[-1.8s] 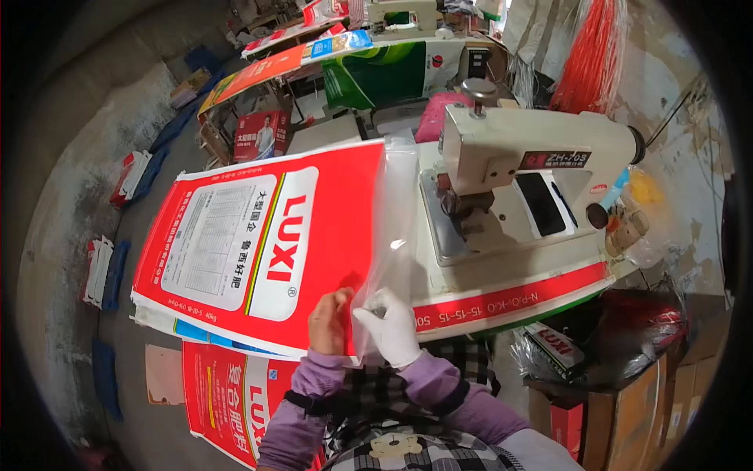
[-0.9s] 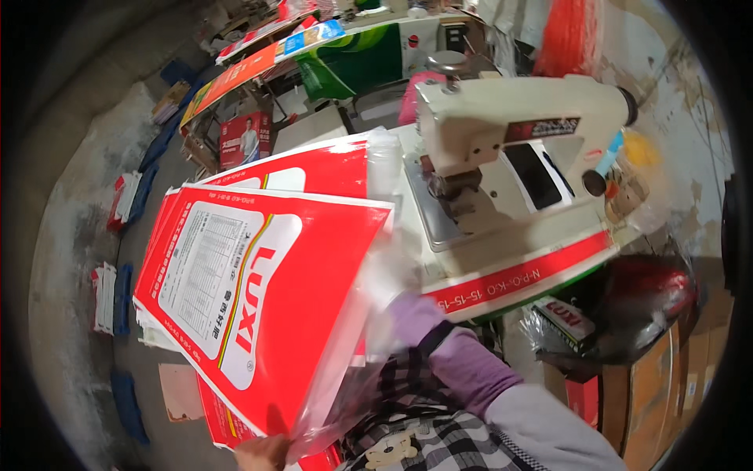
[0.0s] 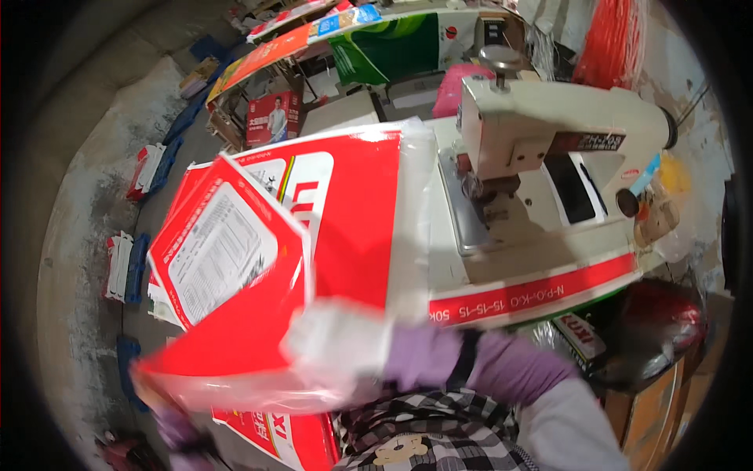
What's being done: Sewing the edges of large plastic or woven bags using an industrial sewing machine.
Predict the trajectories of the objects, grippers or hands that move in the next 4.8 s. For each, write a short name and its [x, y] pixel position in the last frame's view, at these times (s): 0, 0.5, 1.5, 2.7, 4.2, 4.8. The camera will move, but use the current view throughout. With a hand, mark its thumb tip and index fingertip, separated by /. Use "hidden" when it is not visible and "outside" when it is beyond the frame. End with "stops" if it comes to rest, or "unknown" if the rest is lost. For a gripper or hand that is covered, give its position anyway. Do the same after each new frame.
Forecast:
red LUXI woven bag with plastic liner: [241, 294] [368, 285] [331, 234] [380, 256] [335, 235] [345, 204]
left hand: [151, 367]/[153, 359] [419, 173]/[431, 173] [394, 376]/[384, 378] [433, 254]/[442, 231] [455, 373]/[446, 367] [412, 311]/[424, 302]
right hand: [319, 347]/[312, 336] [512, 375]/[515, 356] [445, 295]/[440, 278] [476, 310]/[483, 275] [451, 371]/[438, 360] [463, 298]/[477, 259]

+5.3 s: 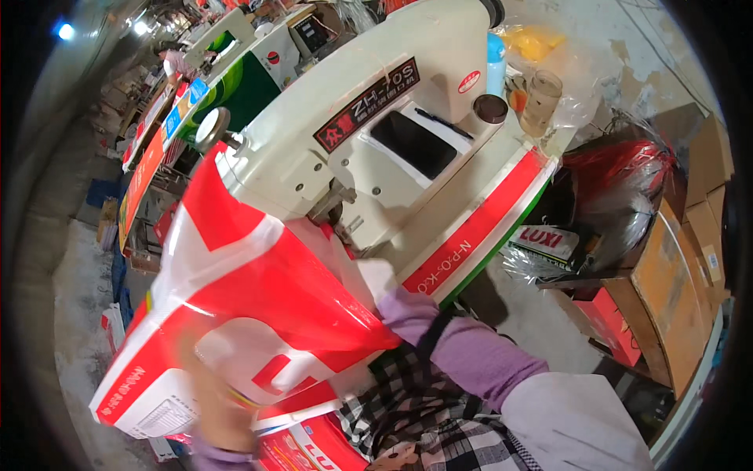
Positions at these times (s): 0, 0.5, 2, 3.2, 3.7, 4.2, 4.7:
red LUXI woven bag with plastic liner: [241, 312] [214, 322] [227, 406] outside stops
red LUXI woven bag with plastic liner: [258, 426] [258, 426] [258, 426] [258, 426] [185, 406] [142, 430] [142, 425]
left hand: [274, 382]/[254, 336] [128, 388]/[122, 376] outside [331, 452]/[323, 443] [330, 333]/[328, 338] [291, 354]/[294, 355] [282, 363]/[280, 355]
right hand: [356, 283]/[360, 282] [357, 353]/[352, 348] [278, 309]/[251, 298] [359, 407]/[357, 406] [373, 335]/[373, 331] [311, 353]/[324, 360] [289, 381]/[291, 374]

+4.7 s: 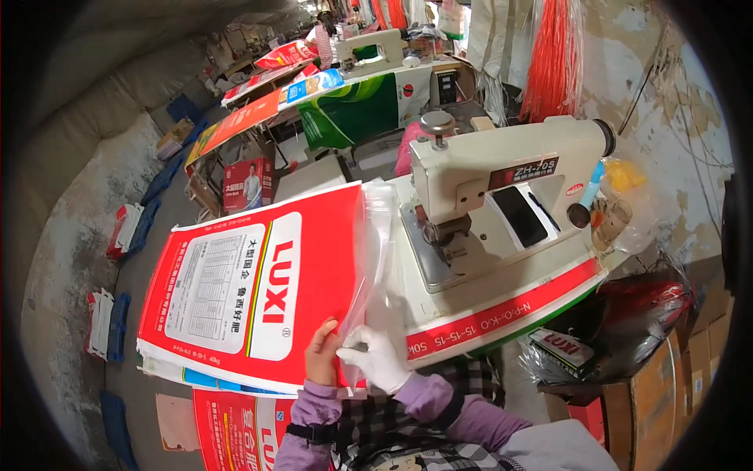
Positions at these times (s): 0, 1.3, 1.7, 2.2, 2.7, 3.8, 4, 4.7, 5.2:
red LUXI woven bag with plastic liner: [259, 288] [243, 319] [260, 325] [242, 334] [342, 312] [327, 232] [312, 294] [364, 301] [360, 249]
left hand: [335, 336]/[337, 328] [267, 463]/[269, 455] [241, 445]/[236, 452] [197, 442]/[196, 434] [375, 228]/[382, 225] [329, 333]/[333, 329] [400, 377]/[402, 387] [430, 431]/[424, 421] [411, 353]/[408, 334]
right hand: [340, 353]/[344, 348] [394, 282]/[403, 268] [395, 293]/[388, 288] [335, 341]/[327, 337] [468, 379]/[475, 360] [448, 296]/[441, 290] [398, 332]/[385, 326] [447, 396]/[449, 365] [451, 323]/[457, 294]

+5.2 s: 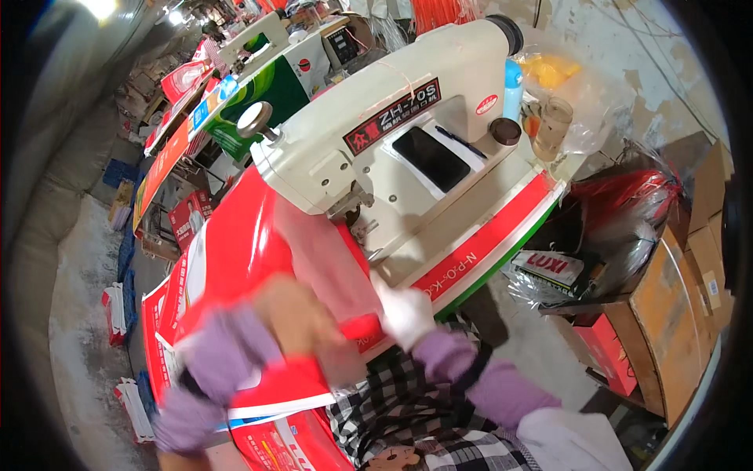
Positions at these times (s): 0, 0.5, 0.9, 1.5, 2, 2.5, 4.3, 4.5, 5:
red LUXI woven bag with plastic liner: [259, 271] [235, 344] [223, 383] [264, 380] [283, 317] [262, 276] [153, 309] [170, 313] [170, 312]
left hand: [335, 358]/[331, 338] [388, 437]/[371, 418] [384, 411]/[380, 386] [407, 417]/[401, 412] [256, 316]/[258, 310] [210, 294]/[200, 259] [364, 283]/[355, 266] [333, 263]/[328, 245] [327, 425]/[306, 392]
right hand: [383, 303]/[377, 273] [370, 342]/[367, 319] [375, 319]/[372, 301] [385, 344]/[393, 316] [397, 304]/[387, 269] [352, 285]/[354, 277] [388, 408]/[410, 403] [391, 407]/[414, 403] [410, 371]/[420, 368]

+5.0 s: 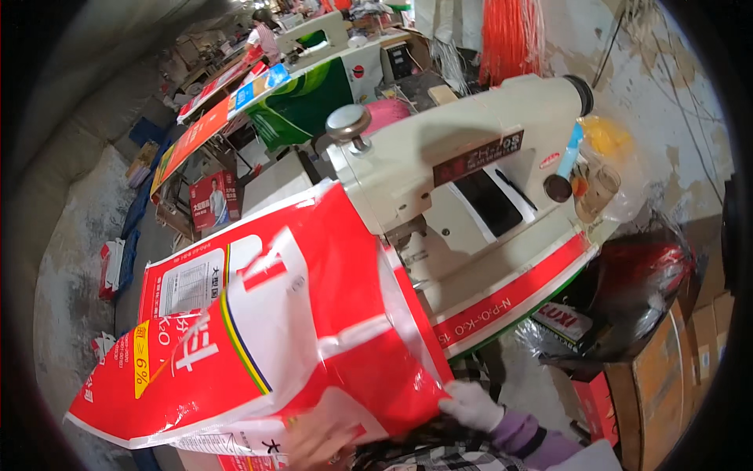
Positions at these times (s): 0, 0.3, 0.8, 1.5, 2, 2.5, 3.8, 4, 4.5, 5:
red LUXI woven bag with plastic liner: [265, 336] [272, 307] [212, 339] [175, 452] [201, 467] outside stops
red LUXI woven bag with plastic liner: [206, 271] [206, 271] [206, 271] [206, 271] [206, 271] [207, 325] [220, 328] [220, 331] [210, 328] [202, 345]
left hand: [343, 442]/[333, 408] [177, 390]/[164, 366] [185, 413]/[190, 410] outside outside [363, 393]/[345, 385] [303, 370]/[306, 368] [312, 373]/[318, 372] [307, 381]/[314, 381] [294, 449]/[293, 453]
right hand: [435, 401]/[442, 399] [407, 383]/[409, 368] [298, 451]/[295, 431] [279, 425]/[265, 404] [356, 417]/[353, 412] [349, 451]/[351, 448] [361, 359]/[370, 351] [322, 391]/[331, 379] [323, 407]/[318, 397] [310, 378]/[310, 379]

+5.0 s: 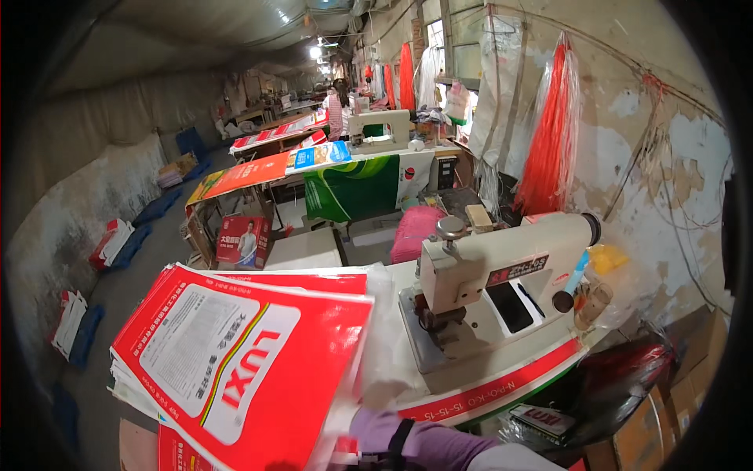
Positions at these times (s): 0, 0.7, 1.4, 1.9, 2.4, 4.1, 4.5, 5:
red LUXI woven bag with plastic liner: [241, 359] [239, 373] [242, 396] [218, 377] [336, 399] [315, 369] [317, 343] [305, 348]
left hand: outside outside outside [162, 279]/[163, 268] [394, 322]/[405, 323] outside [392, 350]/[372, 341] outside/[409, 447]
right hand: [321, 422]/[319, 425] [375, 368]/[376, 351] [389, 368]/[388, 364] [326, 458]/[320, 450] [482, 467]/[473, 455] [425, 461]/[433, 434] [428, 411]/[429, 385] [411, 411]/[421, 385]

